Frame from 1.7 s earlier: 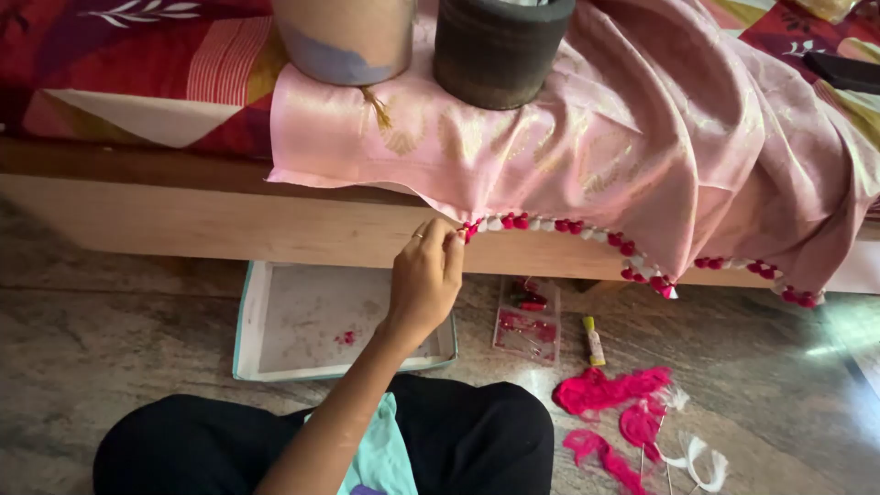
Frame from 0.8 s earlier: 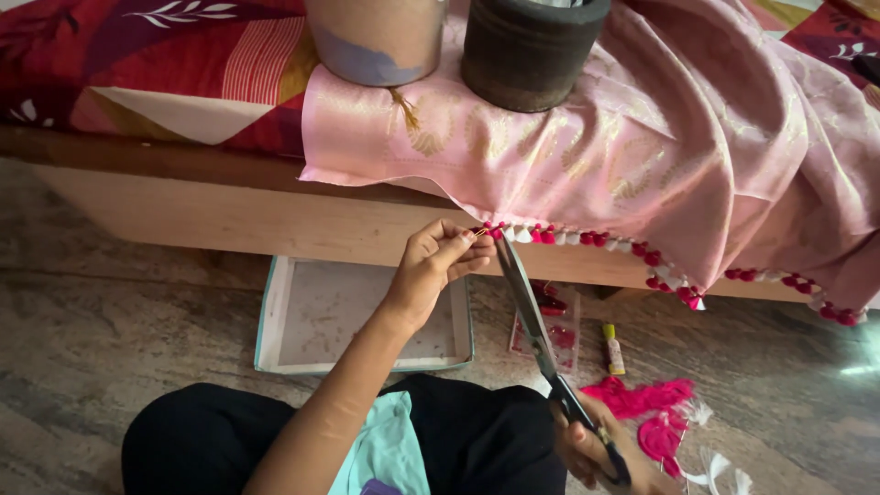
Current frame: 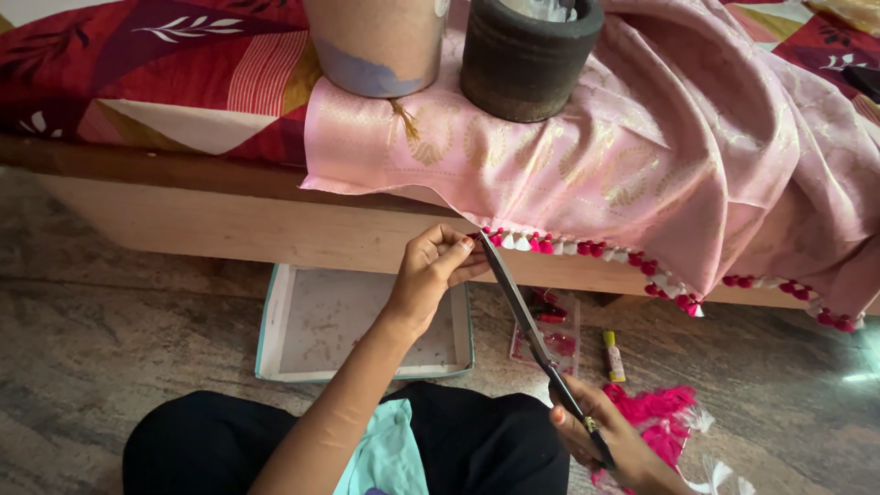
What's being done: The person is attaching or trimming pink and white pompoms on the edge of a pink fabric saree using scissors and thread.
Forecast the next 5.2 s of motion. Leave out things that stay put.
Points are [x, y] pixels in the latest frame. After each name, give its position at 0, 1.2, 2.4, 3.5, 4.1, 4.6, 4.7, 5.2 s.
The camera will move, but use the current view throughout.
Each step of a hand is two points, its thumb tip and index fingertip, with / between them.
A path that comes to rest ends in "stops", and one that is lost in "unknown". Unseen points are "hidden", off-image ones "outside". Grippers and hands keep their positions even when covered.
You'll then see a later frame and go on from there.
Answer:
black-handled scissors: [546, 360] [619, 355] [590, 303] [591, 309] [604, 396] hidden hidden hidden
pink thread bundle with needle: [474, 241] [471, 273] [465, 290] [467, 286] [451, 291] [448, 305] [449, 309] [424, 336]
left hand: [465, 240]/[466, 247] [481, 240]/[491, 246] [474, 260]/[486, 267] [475, 260]/[484, 266] [457, 266]/[466, 266] [450, 282]/[464, 286] [450, 286]/[465, 291] [418, 313]/[431, 312]
right hand: [552, 411]/[557, 416] [615, 396]/[642, 392] [599, 354]/[625, 318] [605, 359]/[625, 328] [597, 438]/[611, 426] unknown

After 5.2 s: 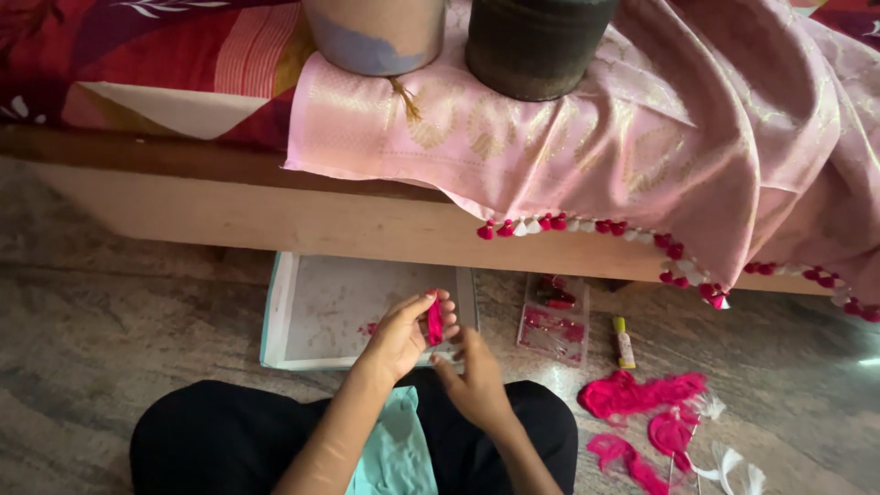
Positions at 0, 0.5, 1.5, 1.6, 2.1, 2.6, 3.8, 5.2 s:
pink saree with tassels: [657, 140] [657, 140] [659, 142] [658, 138] [650, 124] [654, 124] [670, 126] [654, 124]
pink thread bundle with needle: [435, 322] [429, 327] [482, 443] stops
left hand: [427, 298]/[440, 297] [419, 307]/[426, 302] [478, 209]/[477, 208] [475, 202]/[478, 211] [472, 209]/[477, 210] [473, 213]/[476, 214] [449, 201]/[458, 201] [490, 219]/[486, 204]
right hand: [441, 353]/[452, 337] [433, 368]/[432, 359] [482, 263]/[480, 252] [477, 240]/[471, 228] [518, 228]/[502, 218] [499, 209]/[500, 204] [490, 227]/[480, 223] [526, 235]/[520, 228]

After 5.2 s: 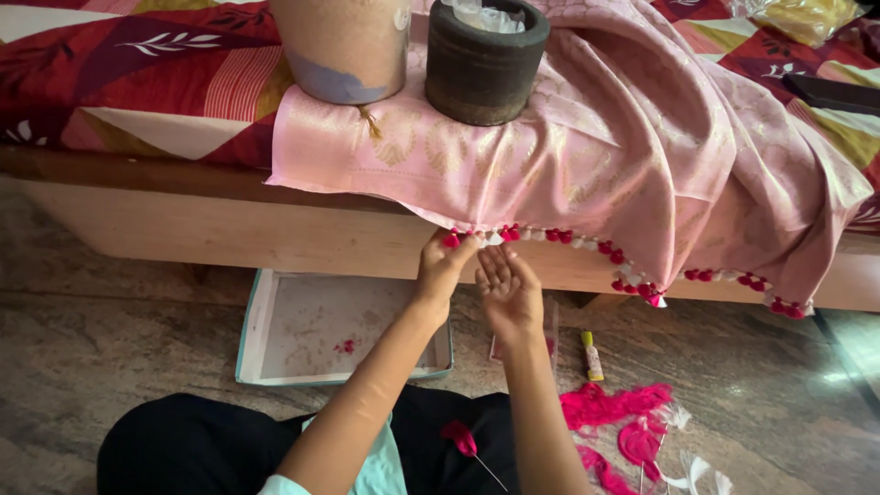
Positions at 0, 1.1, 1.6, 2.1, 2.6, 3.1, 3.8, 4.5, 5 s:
pink saree with tassels: [608, 155] [616, 159] [615, 156] [623, 162] [619, 159] [623, 159] [621, 160] [648, 196] [648, 196]
pink thread bundle with needle: [461, 439] [461, 439] [461, 439] [461, 439] [461, 439] [461, 439] [461, 439] [461, 439] [552, 406]
left hand: [475, 239]/[470, 227] [502, 245]/[496, 242] [526, 236]/[534, 239] [531, 251]/[541, 253] [486, 233]/[540, 236] [467, 229]/[475, 227] [457, 221]/[464, 225] [468, 252]/[477, 243] [391, 377]/[398, 375]
right hand: [507, 254]/[502, 249] [637, 247]/[623, 244] [671, 254]/[666, 260] [679, 256]/[674, 240] [683, 255]/[675, 243] [680, 259]/[671, 243] [680, 265]/[669, 251] [552, 428]/[555, 422] [565, 453]/[567, 455]

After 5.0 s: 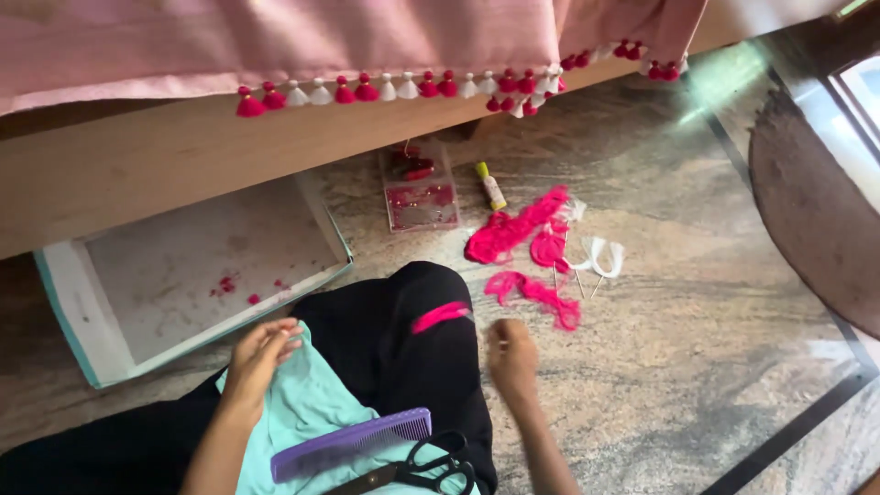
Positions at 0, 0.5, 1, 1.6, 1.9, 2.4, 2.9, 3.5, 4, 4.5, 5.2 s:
pink saree with tassels: [461, 25] [461, 25] [461, 25] [461, 25] outside outside outside outside outside outside outside
pink thread bundle with needle: [440, 318] [599, 340] [599, 340] [599, 340] hidden hidden hidden hidden hidden hidden hidden
white thread bundle with needle: [605, 258] [605, 258] [627, 274] [527, 278] [428, 282] [293, 277] [301, 251] [284, 234] [280, 243] [277, 235] [284, 244]
left hand: [287, 329]/[297, 323] [318, 319]/[325, 311] [322, 337]/[327, 328] [308, 265]/[311, 256] [275, 177]/[271, 173] [277, 171]/[284, 175] [274, 169]/[283, 175] [275, 173]/[282, 177] [274, 173]/[280, 170] [274, 172]/[281, 171] [260, 168]/[273, 161]
right hand: [491, 332]/[494, 333] [590, 347]/[593, 347] [601, 316]/[619, 320] [560, 274]/[557, 269] [427, 239]/[428, 228] [309, 216]/[304, 210] [315, 200]/[310, 193] [312, 194]/[308, 186] [309, 196]/[307, 190] stops

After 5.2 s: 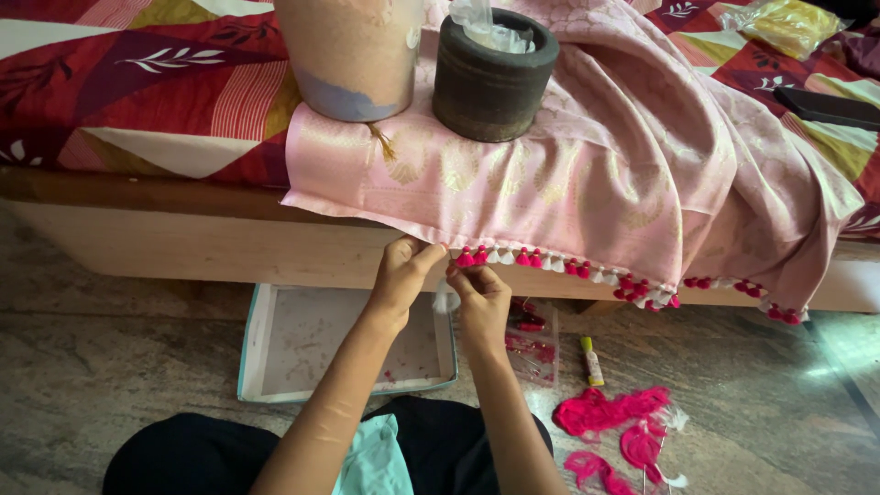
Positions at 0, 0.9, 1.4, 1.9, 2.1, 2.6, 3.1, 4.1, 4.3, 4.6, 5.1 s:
white thread bundle with needle: [445, 296] [438, 291] [439, 300] [437, 292] [431, 294] [428, 303] [447, 296] [439, 296] stops

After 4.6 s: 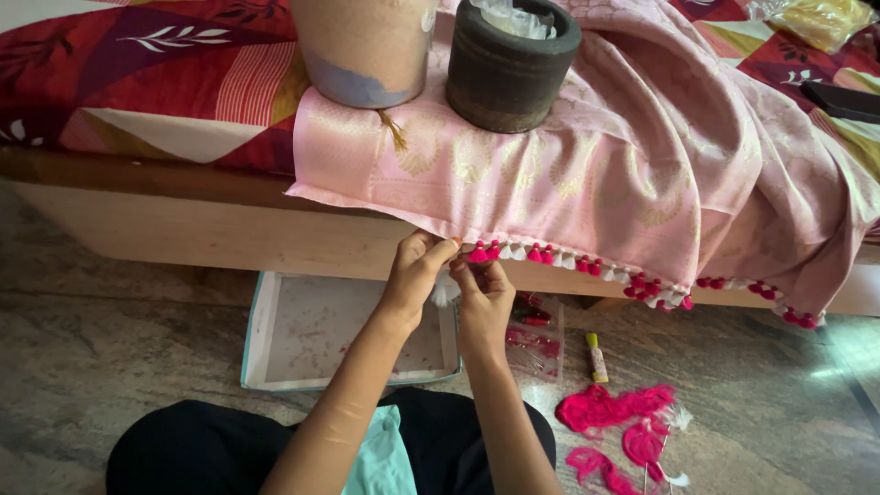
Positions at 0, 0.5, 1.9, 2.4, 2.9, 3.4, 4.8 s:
pink saree with tassels: [623, 165] [622, 167] [643, 173] [645, 172] [640, 173] [638, 177] [657, 181]
white thread bundle with needle: [444, 289] [445, 288] [492, 253] [478, 253] [468, 268] [467, 253] [469, 272]
left hand: [453, 241]/[457, 247] [454, 241]/[458, 247] [493, 261]/[494, 241] [488, 243]/[502, 240] [475, 245]/[484, 255] [471, 244]/[488, 246] [461, 249]/[491, 243]
right hand: [460, 264]/[459, 259] [459, 259]/[459, 250] [510, 246]/[511, 242] [515, 227]/[514, 216] [508, 220]/[509, 214] [509, 217]/[510, 212] [521, 200]/[523, 196]

